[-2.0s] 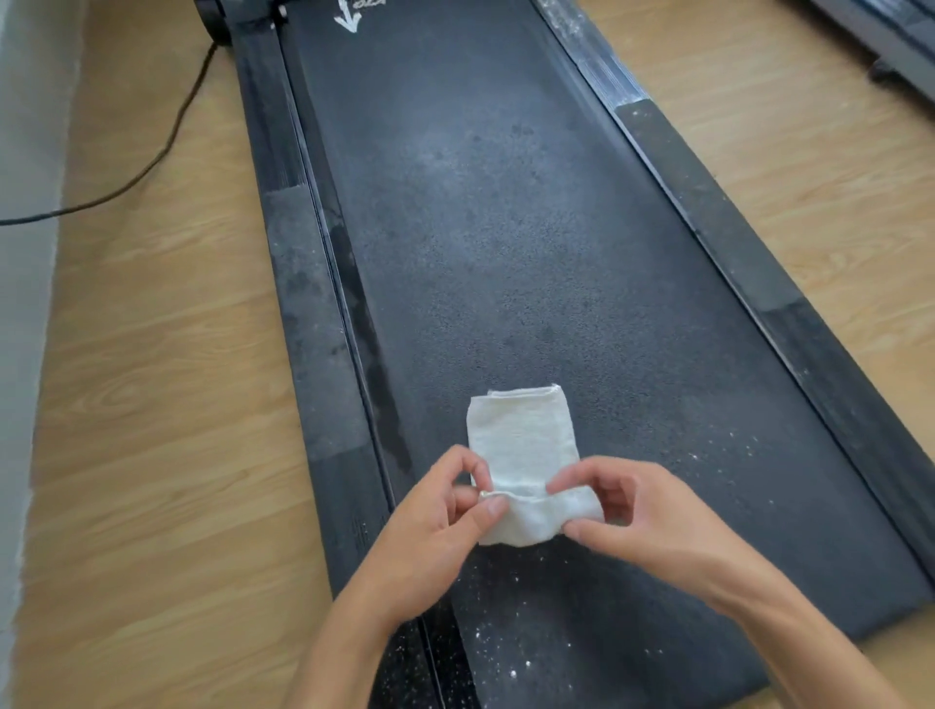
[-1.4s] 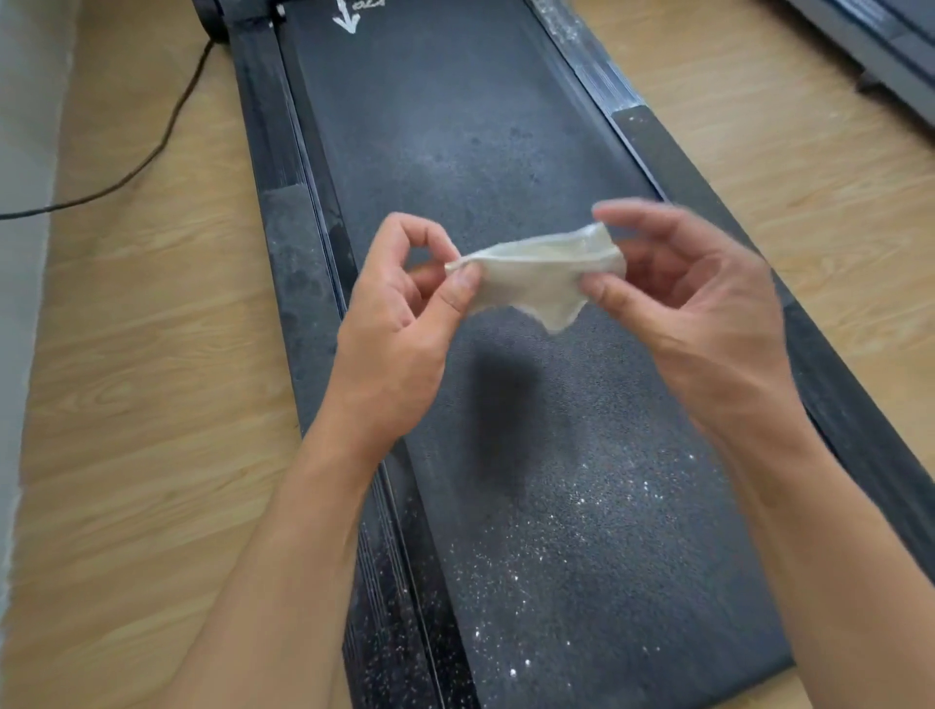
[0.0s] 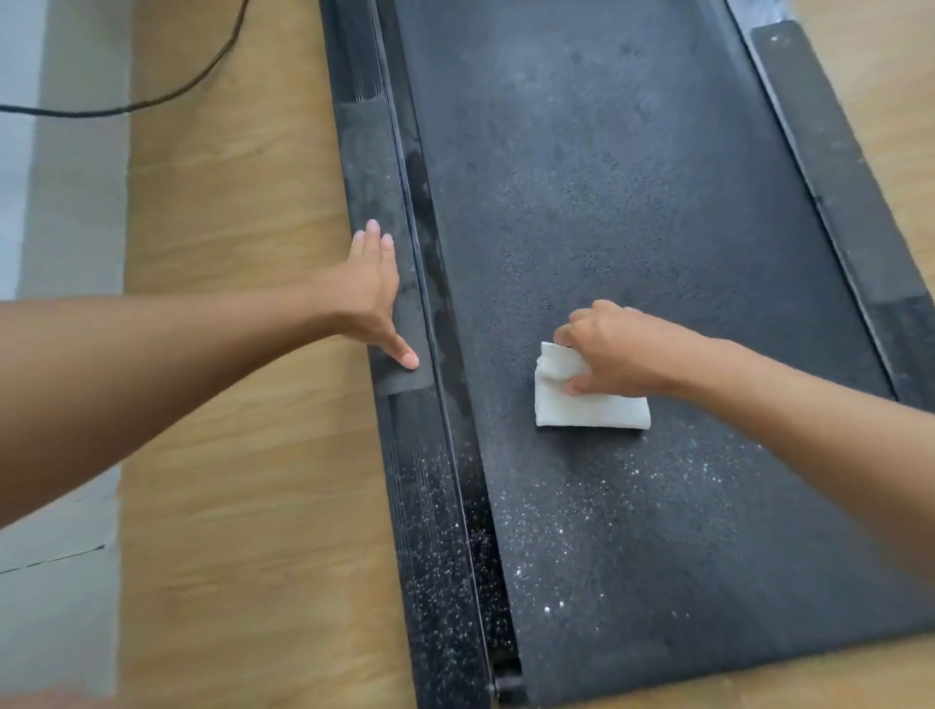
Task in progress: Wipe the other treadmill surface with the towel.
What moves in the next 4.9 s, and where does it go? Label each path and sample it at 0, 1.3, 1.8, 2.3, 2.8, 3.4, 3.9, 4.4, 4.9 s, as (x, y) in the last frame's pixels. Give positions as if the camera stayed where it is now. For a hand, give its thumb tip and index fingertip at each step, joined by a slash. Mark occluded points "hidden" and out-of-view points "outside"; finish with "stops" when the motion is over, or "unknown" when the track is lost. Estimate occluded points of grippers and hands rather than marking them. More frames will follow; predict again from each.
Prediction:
small white towel: (587, 395) (526, 412) (557, 619) (528, 409) (582, 384) (620, 392) (666, 514) (781, 568) (758, 444)
left hand: (422, 365)/(380, 229) (418, 369)/(373, 235) (416, 367)/(377, 240) (460, 328)/(436, 253) (489, 379)/(453, 275) (491, 381)/(456, 274) (495, 381)/(460, 274) (502, 388)/(464, 270) (506, 386)/(468, 271)
right hand: (563, 387)/(574, 363) (465, 417)/(496, 357) (507, 626)/(521, 554) (482, 410)/(497, 358) (527, 376)/(554, 325) (544, 384)/(593, 327) (580, 512)/(631, 442) (727, 625)/(723, 520) (656, 472)/(683, 396)

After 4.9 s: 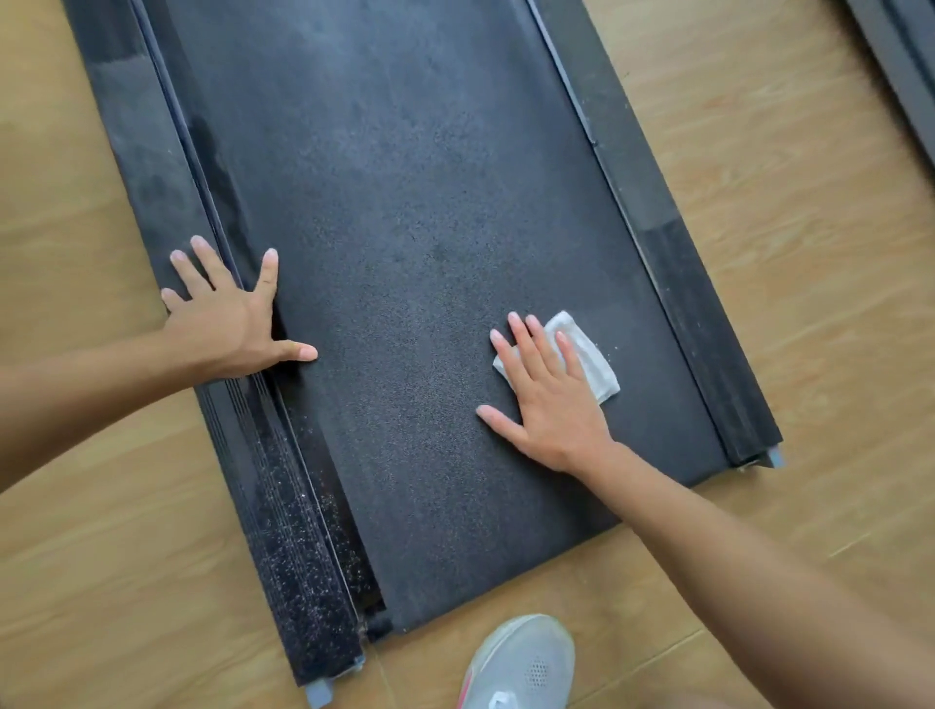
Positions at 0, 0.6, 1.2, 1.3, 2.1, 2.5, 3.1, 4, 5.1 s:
small white towel: (558, 365) (652, 468) (674, 442) (663, 459) (623, 280) (617, 204) (573, 230) (499, 260) (426, 419)
left hand: (330, 354)/(273, 245) (327, 351)/(274, 245) (325, 353)/(273, 245) (326, 356)/(274, 246) (313, 346)/(268, 245) (311, 343)/(268, 247) (312, 341)/(267, 247) (257, 370)/(215, 249) (252, 373)/(206, 244)
right hand: (482, 406)/(500, 335) (582, 492)/(613, 431) (592, 446)/(626, 385) (602, 455)/(623, 401) (620, 253)/(629, 253) (621, 258)/(604, 239) (513, 222)/(558, 186) (446, 268)/(481, 221) (432, 461)/(388, 408)

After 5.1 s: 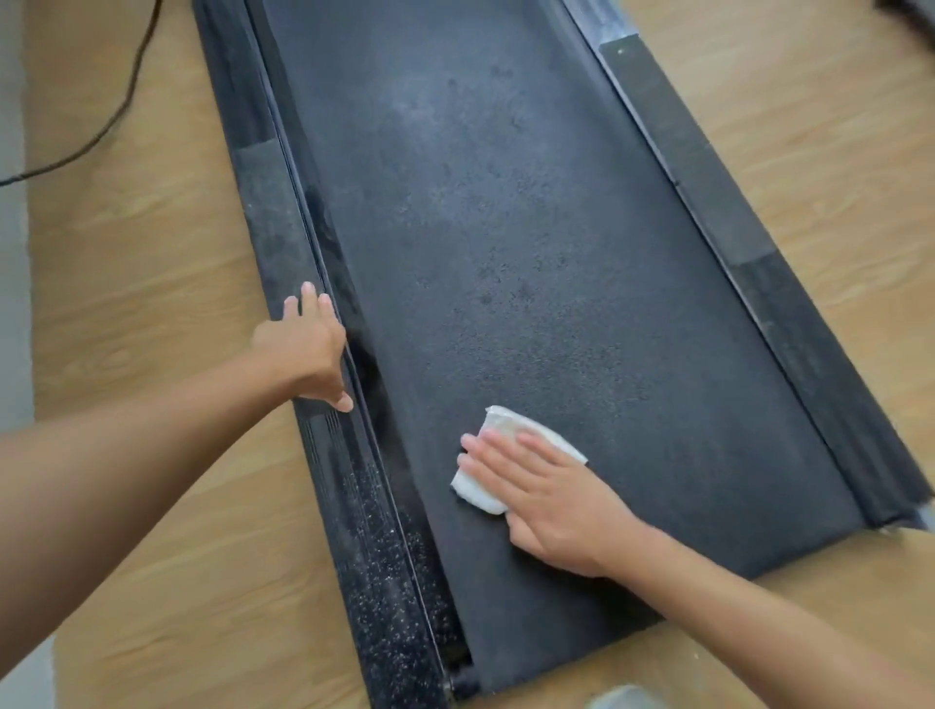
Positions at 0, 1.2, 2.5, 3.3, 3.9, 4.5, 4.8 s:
small white towel: (514, 458) (608, 451) (766, 458) (676, 547) (492, 579) (459, 557) (423, 239)
left hand: (348, 407)/(315, 288) (352, 419)/(325, 316) (352, 410)/(321, 321) (356, 410)/(321, 308) (345, 412)/(324, 308) (348, 404)/(319, 336) (301, 341)/(271, 266)
right hand: (520, 503)/(476, 444) (567, 486)/(582, 415) (724, 459)/(736, 412) (658, 575)/(642, 514) (457, 641)/(455, 556) (484, 527)/(476, 525) (426, 225)/(426, 217)

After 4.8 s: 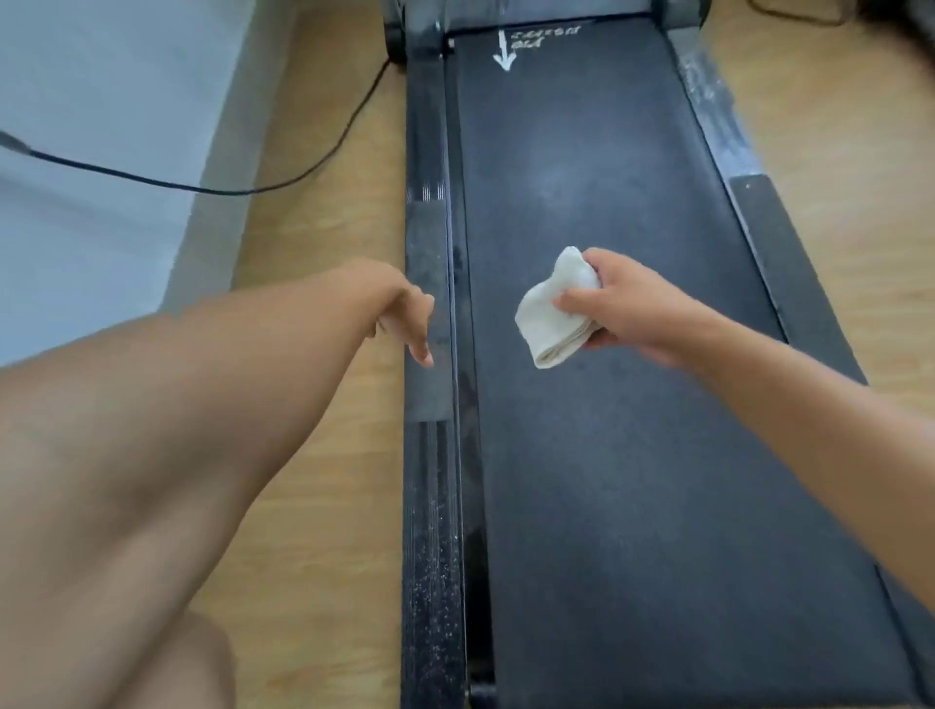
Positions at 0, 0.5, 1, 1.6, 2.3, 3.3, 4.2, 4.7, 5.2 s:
small white towel: (557, 310) (453, 110) (459, 147) (450, 56) (454, 150) (450, 176) (455, 249) (470, 445) (477, 583)
left hand: (432, 359)/(421, 296) (402, 159)/(402, 82) (427, 135)/(420, 115) (431, 137)/(417, 121) (433, 134)/(415, 119) (412, 166)/(412, 145) (431, 346)/(418, 294) (429, 350)/(417, 295) (436, 346)/(417, 296)
right hand: (562, 301)/(563, 294) (458, 95)/(449, 104) (449, 156)/(457, 154) (453, 71)/(460, 54) (469, 192)/(445, 160) (478, 207)/(452, 202) (472, 304)/(458, 266) (489, 514)/(477, 465) outside/(481, 609)

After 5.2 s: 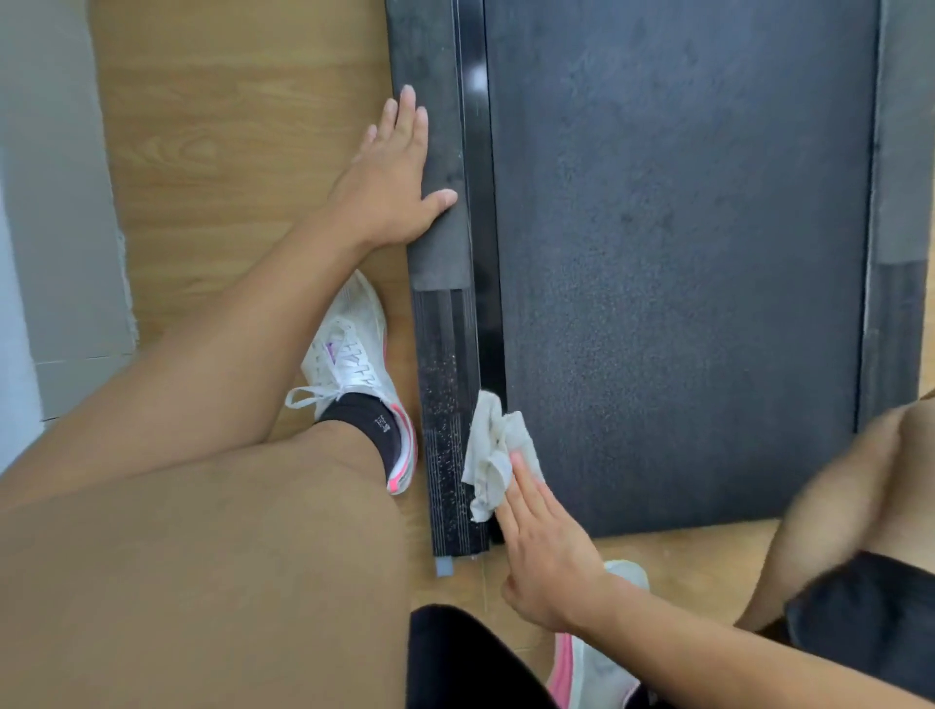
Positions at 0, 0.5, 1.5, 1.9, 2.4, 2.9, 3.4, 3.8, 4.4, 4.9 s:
small white towel: (498, 453) (486, 283) outside outside outside outside (422, 147) (454, 424) (457, 495) (438, 339)
left hand: (448, 190)/(414, 105) (448, 183)/(416, 102) outside outside outside outside (366, 159)/(359, 98) (400, 209)/(431, 146) (401, 224)/(435, 156) (394, 231)/(431, 146)
right hand: (512, 558)/(503, 475) (508, 359)/(484, 306) outside outside outside outside (452, 174)/(414, 155) (466, 518)/(443, 442) (471, 516)/(444, 503) (464, 342)/(432, 319)

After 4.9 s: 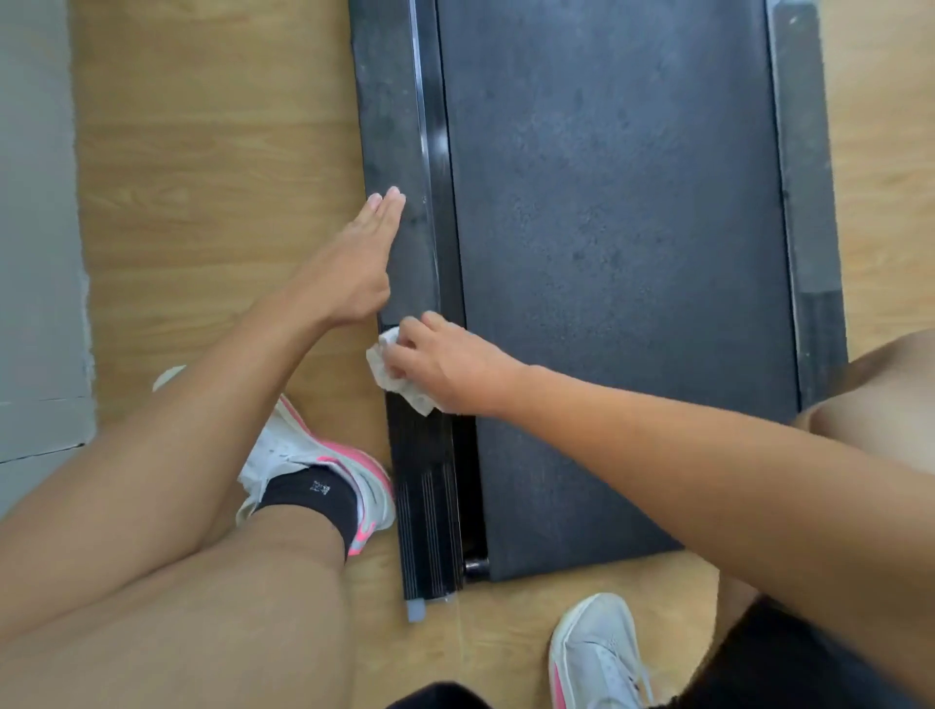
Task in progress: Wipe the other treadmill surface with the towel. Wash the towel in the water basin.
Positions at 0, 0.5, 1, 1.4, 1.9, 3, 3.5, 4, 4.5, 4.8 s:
small white towel: (405, 370) (515, 267) (512, 260) (471, 369) outside hidden hidden hidden hidden hidden
left hand: (361, 267)/(396, 191) (447, 316)/(407, 194) (419, 331)/(399, 197) (418, 334)/(402, 202) (819, 691)/(651, 408) unknown
right hand: (431, 372)/(398, 350) (524, 263)/(514, 255) (522, 272)/(520, 259) (485, 382)/(479, 356) outside unknown

